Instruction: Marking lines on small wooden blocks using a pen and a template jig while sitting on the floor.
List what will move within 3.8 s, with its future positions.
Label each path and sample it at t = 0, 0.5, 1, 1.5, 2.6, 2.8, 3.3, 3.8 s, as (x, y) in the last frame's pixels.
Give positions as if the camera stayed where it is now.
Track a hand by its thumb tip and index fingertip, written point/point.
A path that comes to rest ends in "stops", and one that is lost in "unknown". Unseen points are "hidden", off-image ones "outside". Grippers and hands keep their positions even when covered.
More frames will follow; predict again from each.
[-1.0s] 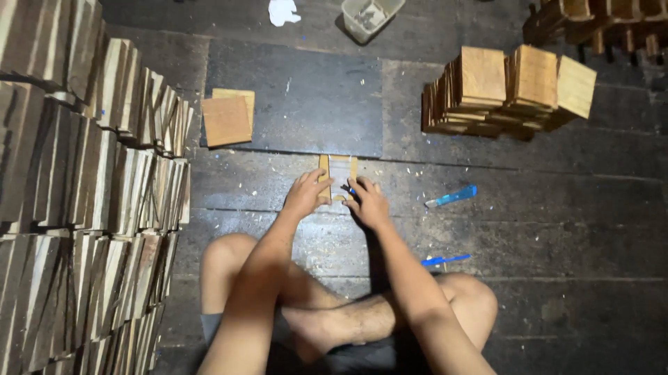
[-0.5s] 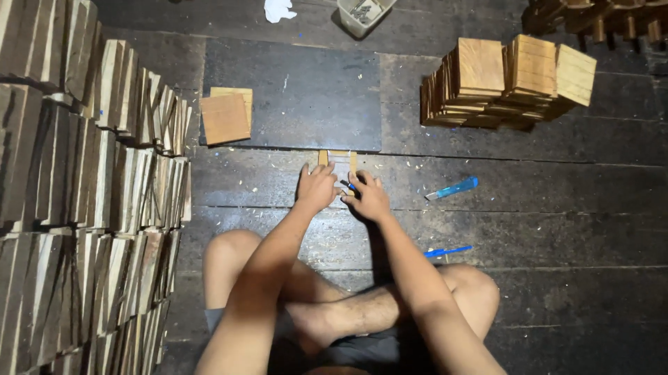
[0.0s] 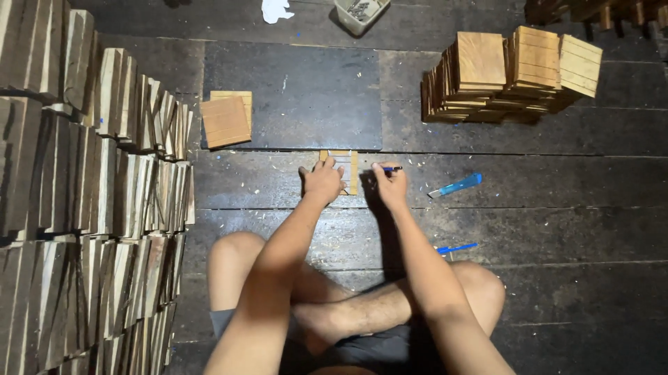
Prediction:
blue and black ballpoint pen: (388, 169) (363, 166) (372, 181) (366, 204) (329, 165) (325, 157) (327, 166) (333, 142)
left hand: (345, 183)/(342, 173) (341, 181)/(342, 173) (343, 180)/(342, 173) (346, 186)/(343, 172) (366, 187)/(358, 180) (367, 185)/(362, 180) (364, 188)/(361, 182) (360, 190)/(354, 182)
right hand: (375, 166)/(376, 168) (358, 162)/(363, 166) (365, 179)/(370, 185) (358, 198)/(362, 203) (324, 175)/(329, 168) (322, 169)/(324, 163) (321, 176)/(325, 170) (327, 145)/(331, 140)

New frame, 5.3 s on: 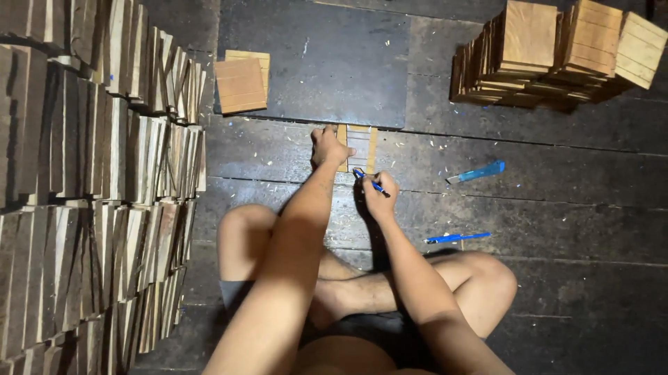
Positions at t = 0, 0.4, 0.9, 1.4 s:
blue and black ballpoint pen: (373, 184) (369, 186) (385, 152) (372, 126)
right hand: (368, 179)/(375, 187) (365, 179)/(368, 187) (379, 149)/(385, 153) (364, 122)/(371, 126)

